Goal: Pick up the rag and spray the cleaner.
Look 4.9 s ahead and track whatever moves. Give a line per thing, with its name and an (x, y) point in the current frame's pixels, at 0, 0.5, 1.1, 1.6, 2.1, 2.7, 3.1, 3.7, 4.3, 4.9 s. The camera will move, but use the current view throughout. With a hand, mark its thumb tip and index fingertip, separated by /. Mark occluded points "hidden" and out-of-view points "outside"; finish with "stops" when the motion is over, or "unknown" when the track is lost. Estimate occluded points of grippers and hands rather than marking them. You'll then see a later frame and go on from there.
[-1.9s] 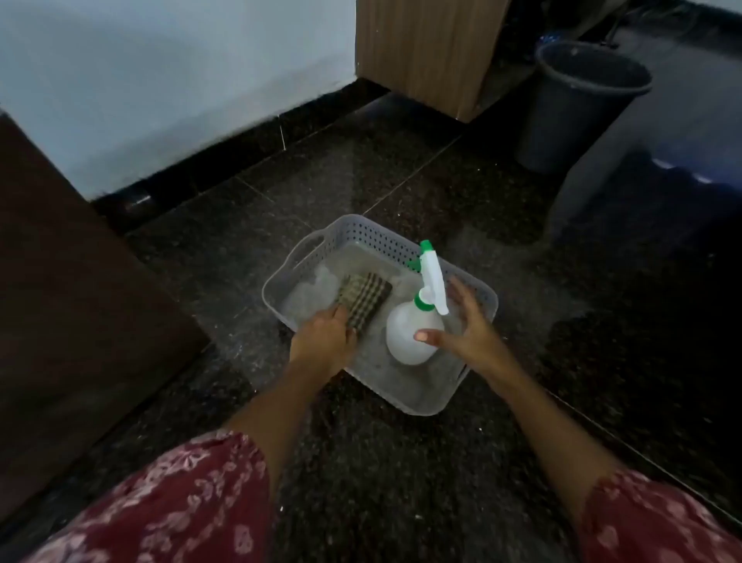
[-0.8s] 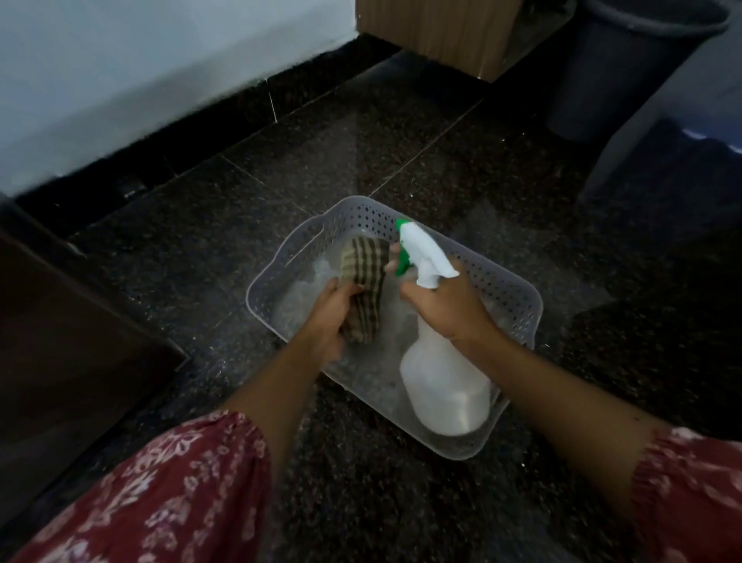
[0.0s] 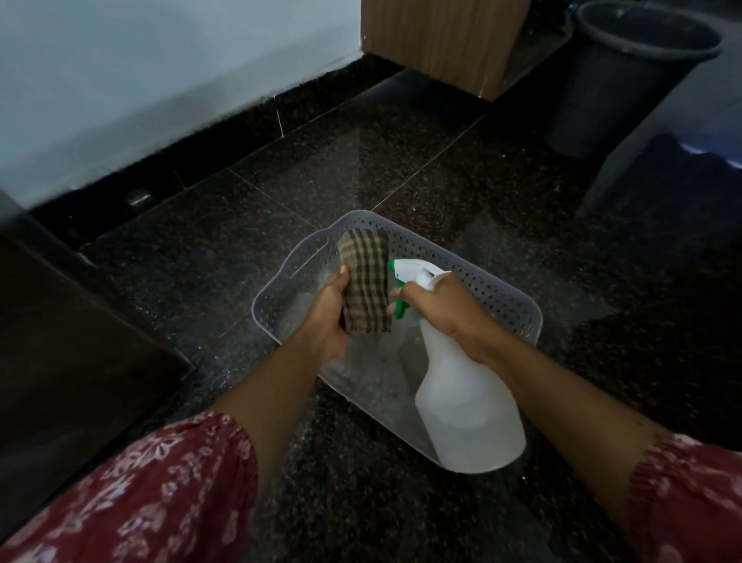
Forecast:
green checkered rag: (365, 281) (368, 277) (371, 276) (374, 273) (373, 269) (382, 272) (380, 274) (378, 269) (374, 273) (378, 264)
white spray bottle with green nozzle: (459, 385) (459, 382) (462, 382) (484, 402) (492, 413) (482, 395) (478, 382) (481, 389) (438, 332) (438, 342)
left hand: (346, 269)/(365, 269) (350, 266)/(370, 266) (355, 264)/(374, 265) (360, 260)/(385, 264) (358, 257)/(378, 261) (367, 258)/(390, 263) (365, 260)/(389, 265) (361, 256)/(386, 262) (358, 259)/(382, 265) (358, 251)/(383, 257)
right hand: (401, 289)/(393, 300) (405, 287)/(396, 299) (416, 283)/(406, 284) (413, 301)/(404, 301) (418, 307)/(408, 306) (425, 286)/(416, 303) (429, 273)/(419, 287) (425, 286)/(422, 299) (419, 286)/(433, 250) (518, 299)/(515, 227)

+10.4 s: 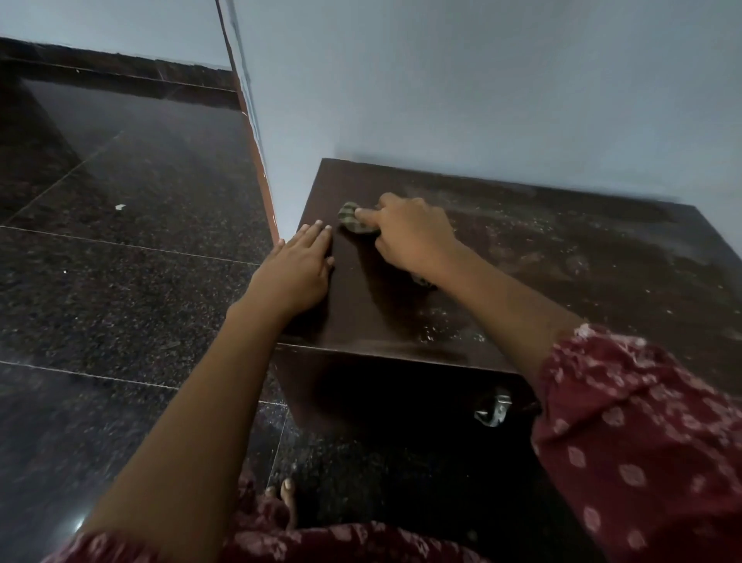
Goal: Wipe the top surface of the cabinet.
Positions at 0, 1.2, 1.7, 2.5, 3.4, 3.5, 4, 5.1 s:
green checkered rag: (359, 219) (382, 209) (402, 187) (469, 340) (437, 175) (443, 181) (472, 289) (471, 184)
left hand: (329, 255)/(327, 220) (370, 259)/(357, 222) (371, 262)/(359, 224) (414, 271)/(409, 233) (415, 264)/(412, 225) (417, 264)/(413, 225) (486, 369)/(438, 246) (513, 366)/(467, 251)
right hand: (378, 232)/(354, 210) (408, 208)/(385, 194) (423, 193)/(410, 179) (511, 358)/(460, 339) (458, 183)/(455, 172) (464, 188)/(460, 176) (491, 308)/(467, 274) (492, 189)/(478, 177)

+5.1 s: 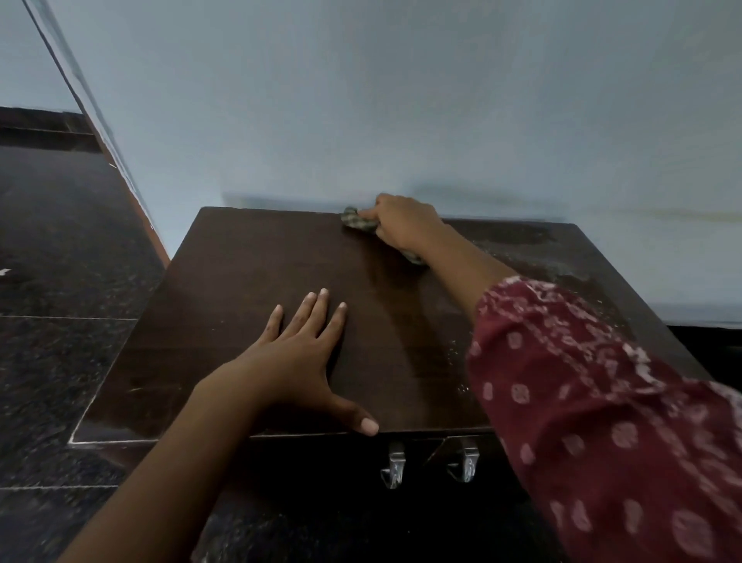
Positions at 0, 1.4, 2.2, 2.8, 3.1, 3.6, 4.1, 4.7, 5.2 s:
green checkered rag: (361, 221) (437, 316) (437, 262) (539, 393) (557, 348) (472, 314) (610, 347) (631, 293) (640, 318)
left hand: (374, 430)/(347, 294) (446, 438)/(399, 297) (437, 411)/(399, 297) (572, 444)/(531, 345) (547, 351)/(556, 309) (443, 329)/(460, 282) (604, 351)/(619, 304) (607, 290)/(621, 276) (618, 319)/(632, 288)
right hand: (381, 225)/(368, 213) (460, 315)/(426, 300) (452, 269)/(436, 254) (558, 429)/(520, 387) (578, 368)/(549, 329) (483, 360)/(460, 319) (638, 385)/(607, 333) (633, 319)/(629, 283) (641, 350)/(637, 307)

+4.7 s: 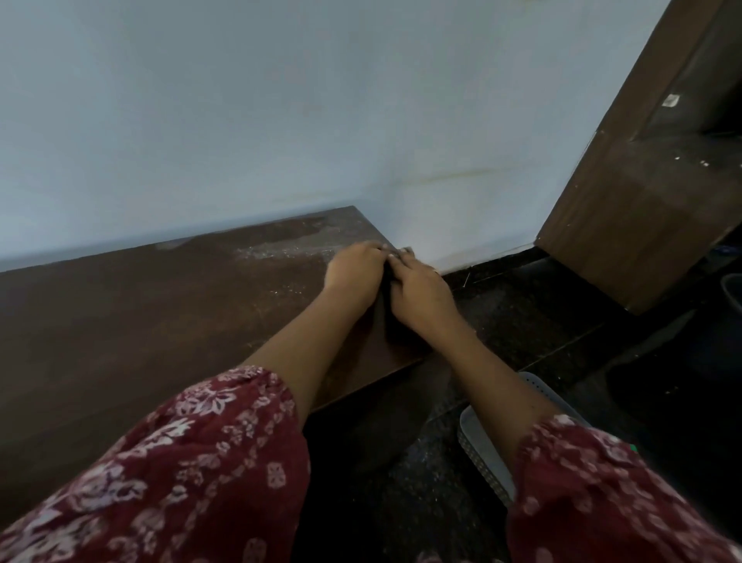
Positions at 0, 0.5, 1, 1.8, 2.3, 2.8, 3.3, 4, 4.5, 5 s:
green checkered rag: (388, 258) (394, 278) (419, 272) (282, 211) (332, 202) (368, 226) (297, 215) (233, 252) (357, 264) (246, 295)
left hand: (370, 261)/(382, 244) (379, 284)/(387, 253) (396, 275)/(411, 239) (271, 223)/(275, 196) (320, 215)/(320, 190) (351, 237)/(362, 206) (283, 226)/(290, 195) (219, 272)/(223, 232) (335, 280)/(344, 244) (220, 328)/(229, 280)
right hand: (390, 280)/(386, 249) (395, 307)/(388, 270) (413, 290)/(412, 256) (284, 230)/(276, 203) (334, 215)/(324, 197) (364, 243)/(362, 216) (296, 227)/(287, 203) (241, 272)/(230, 241) (348, 289)/(345, 257) (251, 336)/(240, 292)

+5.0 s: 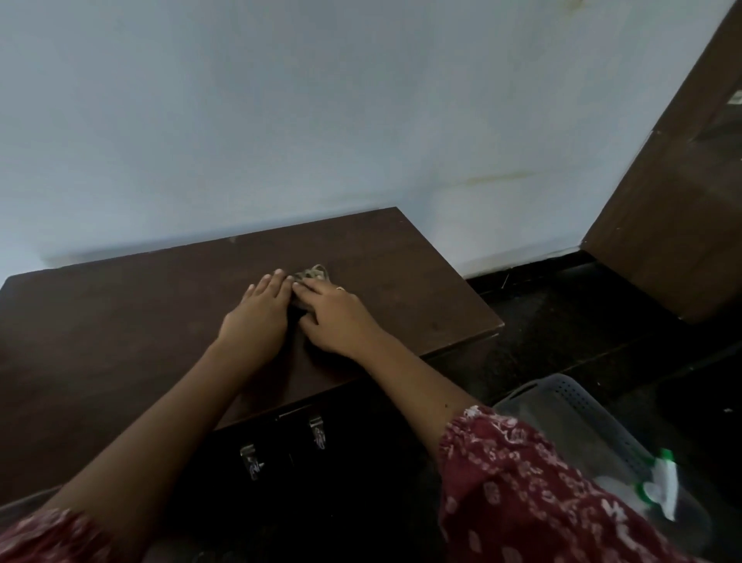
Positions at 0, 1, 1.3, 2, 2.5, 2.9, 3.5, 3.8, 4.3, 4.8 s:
green checkered rag: (304, 282) (422, 255) (348, 229) (205, 275) (282, 306) (82, 384) outside (9, 458) outside outside
left hand: (282, 308)/(289, 269) (412, 253)/(415, 226) (343, 232)/(345, 207) (203, 290)/(200, 259) (264, 326)/(265, 289) (52, 426)/(56, 366) outside outside outside outside
right hand: (307, 315)/(299, 279) (421, 259)/(416, 230) (347, 234)/(345, 210) (215, 295)/(205, 263) (279, 334)/(269, 294) (70, 426)/(62, 373) outside (58, 497)/outside outside outside

